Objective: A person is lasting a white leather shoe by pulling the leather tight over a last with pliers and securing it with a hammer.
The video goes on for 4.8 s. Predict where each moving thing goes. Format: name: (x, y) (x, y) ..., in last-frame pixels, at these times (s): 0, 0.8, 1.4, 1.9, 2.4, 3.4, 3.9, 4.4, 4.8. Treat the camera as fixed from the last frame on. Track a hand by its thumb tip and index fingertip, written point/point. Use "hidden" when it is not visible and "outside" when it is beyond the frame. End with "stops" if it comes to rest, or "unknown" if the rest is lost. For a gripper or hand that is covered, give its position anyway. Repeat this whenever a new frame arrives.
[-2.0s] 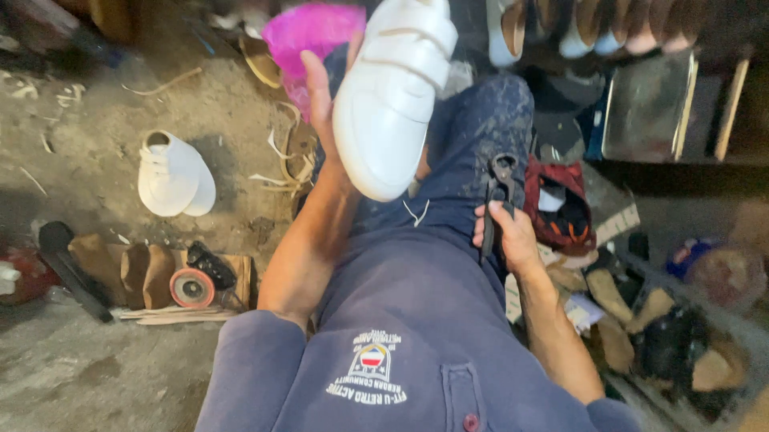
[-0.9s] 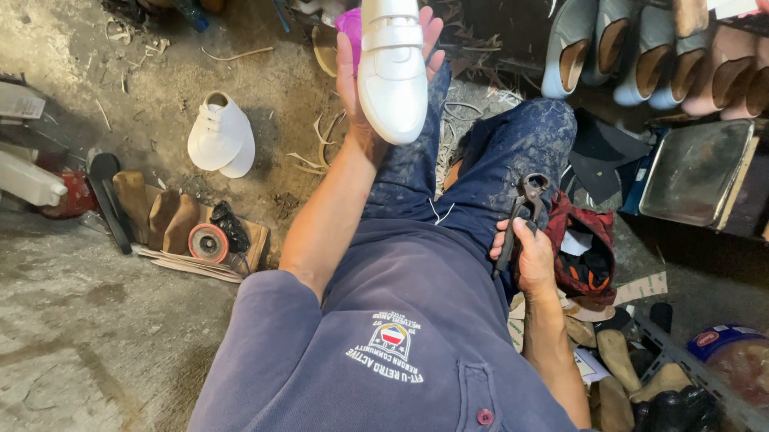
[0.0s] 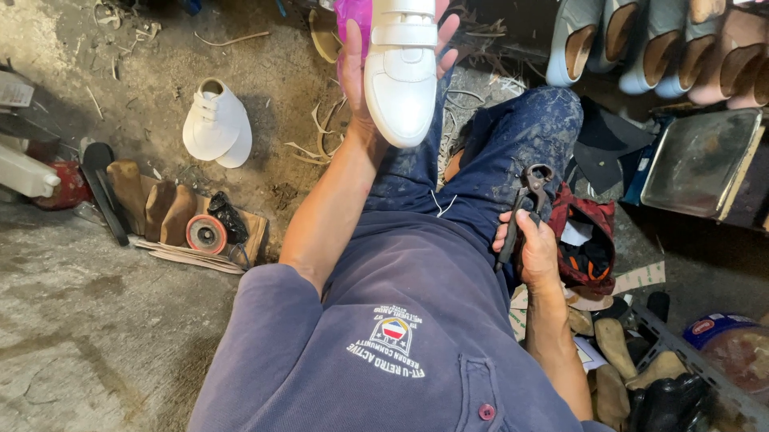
white leather strap shoe on a last: (401, 66) (420, 119) (426, 127) (421, 107) (360, 43) (373, 57) (414, 81) (478, 108) (482, 69)
black-handled lasting pliers: (525, 209) (521, 203) (520, 206) (520, 211) (524, 207) (521, 210) (480, 182) (541, 105) (479, 164)
left hand: (346, 24)/outside (389, 147)/(432, 88) (389, 155)/(434, 93) (387, 138)/(448, 96) (313, 3)/outside (327, 16)/outside (387, 51)/(459, 33) (473, 129)/(456, 63) (456, 98)/(468, 50)
right hand: (521, 211)/(503, 217) (518, 207)/(501, 213) (518, 209)/(501, 215) (519, 212)/(502, 218) (521, 207)/(504, 214) (521, 209)/(502, 216) (448, 173)/(474, 160) (493, 118)/(519, 105) (476, 186)/(476, 168)

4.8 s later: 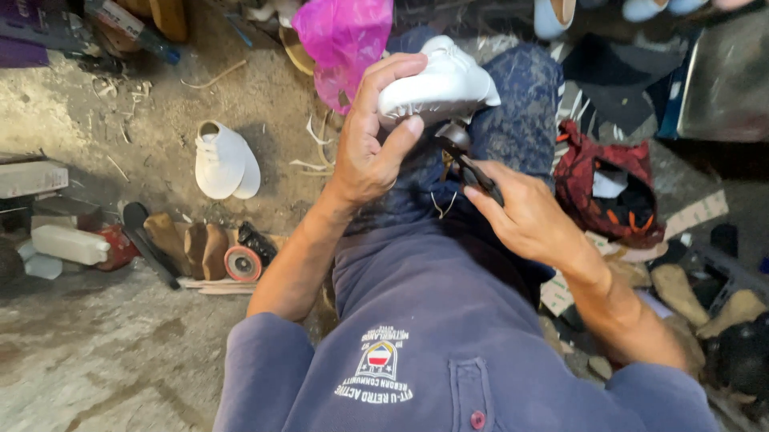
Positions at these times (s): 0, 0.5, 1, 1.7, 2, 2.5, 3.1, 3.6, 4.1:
white leather strap shoe on a last: (439, 84) (453, 91) (459, 92) (453, 93) (453, 98) (453, 101) (452, 108) (435, 115) (425, 109)
black-handled lasting pliers: (471, 166) (475, 169) (468, 184) (478, 180) (485, 184) (481, 181) (485, 190) (465, 190) (440, 183)
left hand: (418, 120)/(419, 67) (417, 138)/(429, 97) (424, 129)/(437, 89) (429, 141)/(443, 100) (436, 154)/(446, 113) (426, 150)/(444, 113) (424, 154)/(440, 115) (382, 120)/(391, 86) (411, 147)/(399, 100)
right hand: (472, 191)/(470, 170) (483, 195)/(490, 195) (478, 203)/(467, 168) (492, 204)/(485, 165) (502, 213)/(499, 183) (503, 208)/(487, 161) (490, 211)/(483, 190) (468, 210)/(469, 195) (431, 204)/(423, 189)

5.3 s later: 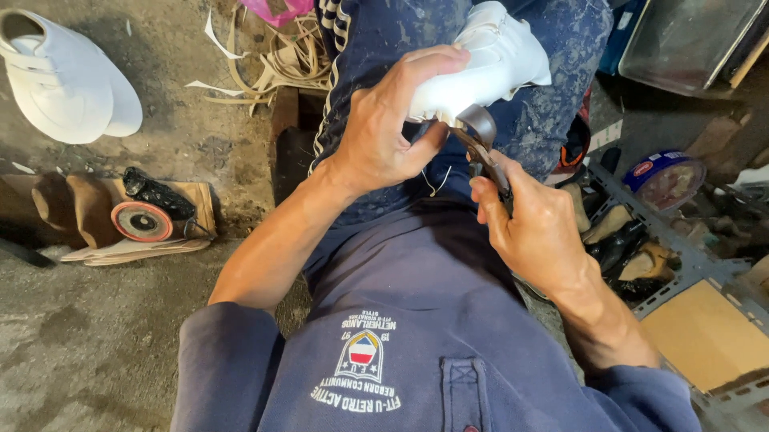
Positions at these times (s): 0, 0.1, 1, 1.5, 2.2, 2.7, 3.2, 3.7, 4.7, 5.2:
white leather strap shoe on a last: (483, 68) (484, 64) (486, 90) (470, 154) (463, 114) (474, 133) (466, 124) stops
black-handled lasting pliers: (485, 158) (486, 158) (496, 196) (497, 195) (510, 161) (501, 185) (510, 163) (488, 160) (472, 163) (462, 164)
left hand: (438, 125)/(456, 64) (441, 121)/(456, 60) (436, 180)/(464, 117) (443, 180)/(458, 133) (444, 127)/(439, 86) (458, 159)/(467, 117) (454, 139)/(450, 107) unknown
right hand: (481, 185)/(482, 155) (481, 178)/(478, 155) (486, 203)/(501, 216) (508, 235)/(511, 198) (511, 164)/(523, 158) (512, 204)/(524, 180) (512, 180)/(531, 176) (488, 176)/(507, 179) (478, 176)/(492, 173) (458, 184)/(466, 197)

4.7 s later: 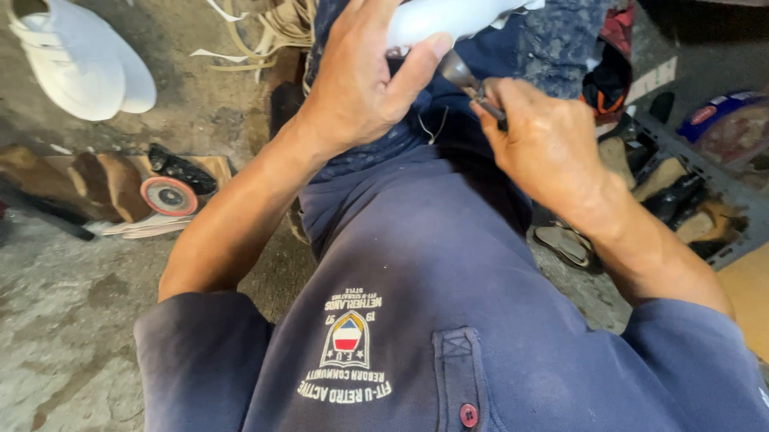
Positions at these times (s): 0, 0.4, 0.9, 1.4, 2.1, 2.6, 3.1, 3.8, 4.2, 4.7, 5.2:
white leather strap shoe on a last: (454, 18) (454, 20) (484, 3) (495, 5) outside (494, 3) outside outside outside (509, 46) (527, 54)
black-handled lasting pliers: (476, 91) (465, 91) (506, 155) stops
cobbler's hammer with wooden handle: hidden hidden hidden hidden (660, 19) (522, 51) outside (607, 5) (613, 40) (754, 19) (711, 132)
left hand: (440, 39)/outside (434, 34)/outside outside outside (458, 23)/outside (467, 22)/outside (460, 11)/outside (468, 6)/outside (454, 15)/outside (498, 115)/(546, 39) (538, 110)/(560, 55)
right hand: (483, 104)/(498, 98) (457, 113)/(468, 130) unknown

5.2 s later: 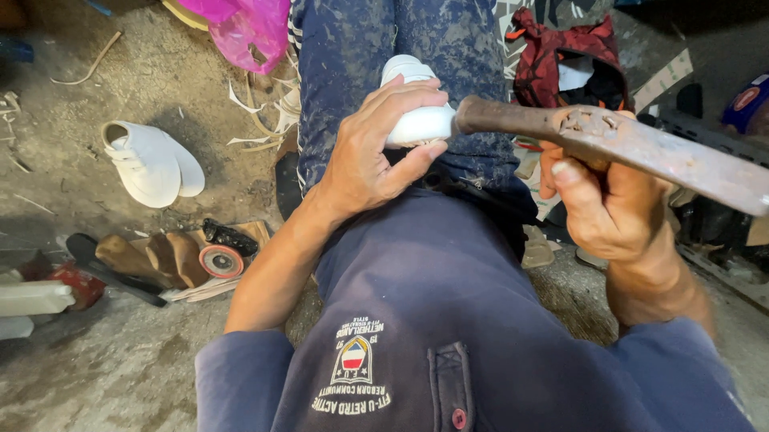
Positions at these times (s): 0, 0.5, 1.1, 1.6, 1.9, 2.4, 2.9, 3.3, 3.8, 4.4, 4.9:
white leather strap shoe on a last: (416, 106) (415, 101) (398, 94) (385, 87) (370, 85) (355, 93) (365, 84) (411, 125) (455, 53) (432, 56) (402, 73)
cobbler's hammer with wooden handle: (595, 136) (537, 145) (542, 132) (511, 145) (498, 97) (441, 58) (474, 130) (619, 85) (610, 85) outside outside
left hand: (441, 145)/(442, 100) (445, 136)/(448, 92) (410, 122)/(416, 85) (378, 112)/(391, 78) (339, 86)/(361, 59) (332, 92)/(345, 48) (327, 83)/(350, 59) (479, 196)/(442, 116) (410, 131)/(384, 70) (398, 133)/(364, 76) (351, 101)/(372, 72)
right hand: (563, 162)/(555, 145) (518, 155)/(517, 131) (501, 149)/(502, 125) (475, 153)/(483, 134) (470, 116)/(479, 100) (392, 74)/(398, 47) (446, 134)/(448, 116) (591, 96)/(567, 116) (589, 91)/(571, 100) outside/(600, 5) outside

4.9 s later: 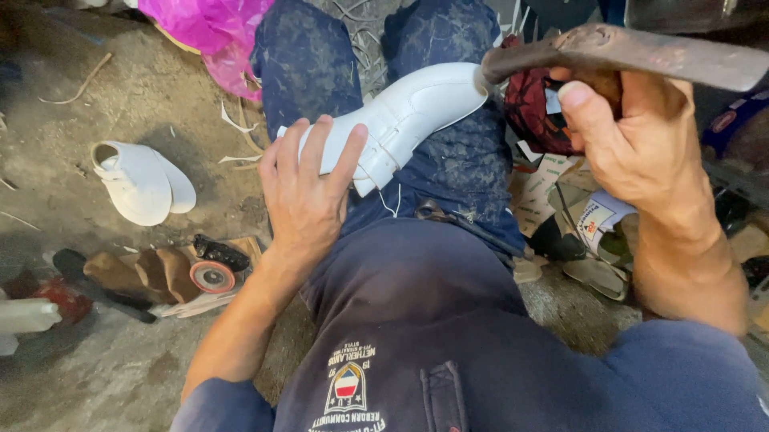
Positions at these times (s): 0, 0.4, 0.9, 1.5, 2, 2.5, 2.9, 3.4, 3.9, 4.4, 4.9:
white leather strap shoe on a last: (387, 125) (384, 125) (388, 95) (340, 102) (338, 108) (343, 110) (388, 139) (429, 154) (440, 147) (444, 124) (456, 131)
black-handled lasting pliers: (466, 227) (466, 227) (466, 227) (466, 227) (466, 227) (466, 227) (471, 221) (518, 173) (491, 144) (515, 145) (504, 160)
cobbler's hammer with wooden handle: (603, 54) (590, 24) hidden hidden hidden hidden hidden hidden hidden hidden hidden
left hand: (338, 154)/(358, 126) (334, 156)/(357, 131) (428, 204)/(418, 175) (294, 88)/(342, 36) (279, 96)/(340, 51) (283, 97)/(343, 52) (418, 152)/(331, 90) (453, 118)/(432, 57) (432, 123)/(444, 75) (441, 133)/(457, 80) (448, 140)/(451, 100)
right hand: (581, 73)/(583, 50) (518, 72)/(523, 61) unknown

